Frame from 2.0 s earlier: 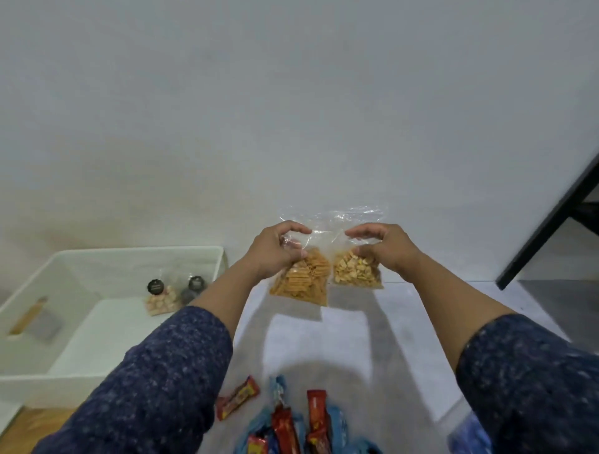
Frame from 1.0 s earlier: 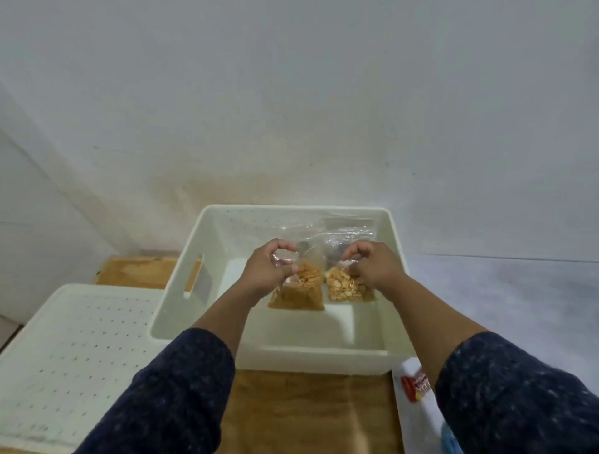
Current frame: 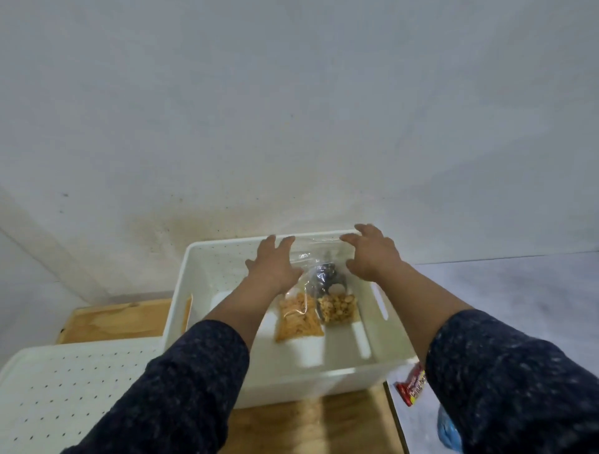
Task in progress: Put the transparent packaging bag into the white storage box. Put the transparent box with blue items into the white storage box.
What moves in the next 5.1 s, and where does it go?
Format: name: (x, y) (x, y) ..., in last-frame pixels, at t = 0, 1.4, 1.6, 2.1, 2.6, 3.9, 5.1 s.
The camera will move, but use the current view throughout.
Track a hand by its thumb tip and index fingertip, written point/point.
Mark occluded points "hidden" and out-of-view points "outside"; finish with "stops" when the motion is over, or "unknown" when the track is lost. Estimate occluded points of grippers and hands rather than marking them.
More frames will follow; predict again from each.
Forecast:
clear box of dark blue packets: outside outside outside outside outside outside (553, 314)
left hand: (302, 265)/(290, 233) outside outside outside outside outside outside
right hand: (348, 258)/(341, 231) outside outside outside outside outside outside

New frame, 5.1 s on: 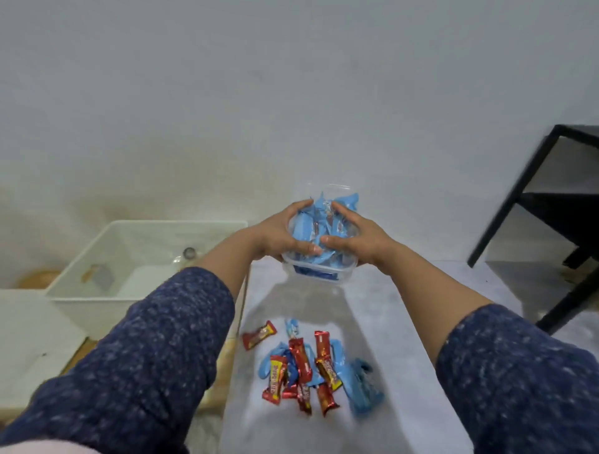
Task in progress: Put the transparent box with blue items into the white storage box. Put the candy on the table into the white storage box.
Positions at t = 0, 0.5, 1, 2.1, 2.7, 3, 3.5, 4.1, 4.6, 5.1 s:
clear box of light blue packets: (322, 229) (103, 219) (124, 252) (141, 259) (134, 263) stops
clear box of dark blue packets: (318, 270) (109, 261) (125, 285) (138, 288) (149, 279) (155, 275) stops
handful of red and blue candies: (287, 372) (287, 372) (287, 372) (287, 372) (287, 372) (287, 372) (287, 372) (295, 359) (300, 355) (295, 312)
handful of red, yellow and blue candies: (339, 376) (339, 376) (339, 376) (339, 376) (339, 376) (339, 376) (339, 376) (330, 361) (341, 362) (337, 314)
left hand: (320, 252)/(313, 202) (89, 242)/(97, 191) (113, 270)/(116, 236) (133, 265)/(126, 242) (146, 283)/(148, 231) (205, 340)/(212, 274) (298, 428)/(285, 345) (311, 397)/(305, 352) (315, 384)/(309, 356) (299, 334)/(302, 315)
right hand: (321, 237)/(333, 201) (88, 229)/(119, 191) (112, 262)/(130, 235) (133, 262)/(148, 243) (183, 273)/(193, 239) (255, 327)/(266, 285) (320, 430)/(331, 356) (317, 392)/(321, 355) (329, 378)/(338, 364) (336, 333)/(339, 323)

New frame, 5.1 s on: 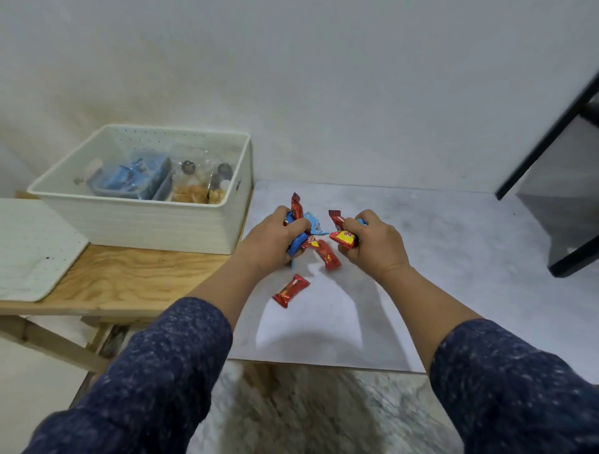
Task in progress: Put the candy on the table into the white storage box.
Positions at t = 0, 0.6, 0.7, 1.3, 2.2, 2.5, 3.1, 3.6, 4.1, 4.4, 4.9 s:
handful of red and blue candies: (299, 230) (177, 175) (178, 181) (194, 214) stops
handful of red, yellow and blue candies: (344, 233) (202, 172) (197, 177) (213, 208) stops
pair of blue and red-yellow candies: (268, 253) (268, 253) (268, 253) (268, 253) (268, 253) (268, 253) (284, 245) (269, 194) (165, 154) hidden hidden
pair of red wrapped candies: (307, 275) (307, 275) (307, 275) (307, 275) (307, 275) (307, 275) (301, 259) (304, 199) (190, 148) (178, 198) hidden
left hand: (300, 246)/(305, 227) (162, 174)/(160, 161) (158, 178)/(159, 167) (165, 187)/(166, 142) (278, 310)/(269, 250) (275, 290)/(273, 238) (285, 247)/(278, 244) (271, 200)/(275, 178) (162, 152)/(162, 147) (165, 175)/(164, 159) (19, 138)/(11, 123)
right hand: (342, 249)/(346, 238) (185, 174)/(187, 160) (175, 176)/(178, 162) (175, 175)/(182, 135) (290, 306)/(307, 253) (272, 306)/(291, 258) (297, 260)/(306, 258) (301, 202)/(316, 203) (184, 148)/(202, 150) (170, 167)/(193, 159) (69, 141)/(88, 126)

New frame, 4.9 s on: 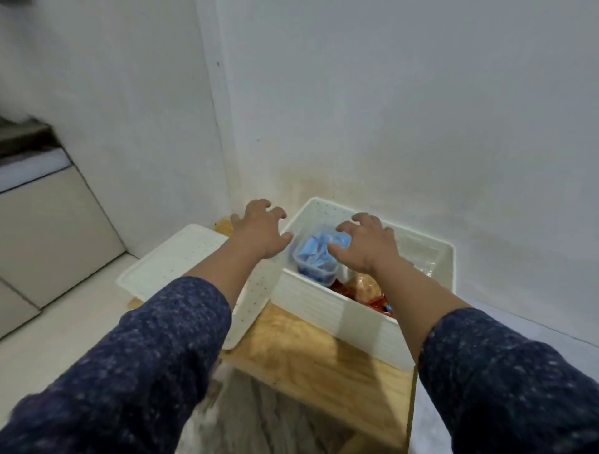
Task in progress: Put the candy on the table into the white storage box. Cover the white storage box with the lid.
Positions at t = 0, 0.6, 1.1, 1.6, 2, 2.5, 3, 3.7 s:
white perforated lid: (183, 267) (183, 267) (206, 282) (189, 302) (175, 289) (197, 247) (328, 288) (351, 267)
left hand: (292, 229)/(283, 209) (178, 311)/(165, 296) (185, 316)/(166, 300) (146, 340)/(137, 315) (157, 351)/(118, 311) (183, 311)/(129, 263) (366, 347)/(298, 301) (410, 310)/(356, 282)
right hand: (329, 242)/(338, 224) (218, 310)/(227, 292) (197, 341)/(219, 316) (203, 331)/(231, 283) (200, 329)/(219, 274) (253, 283)/(266, 222) (431, 308)/(422, 263) (419, 295)/(417, 266)

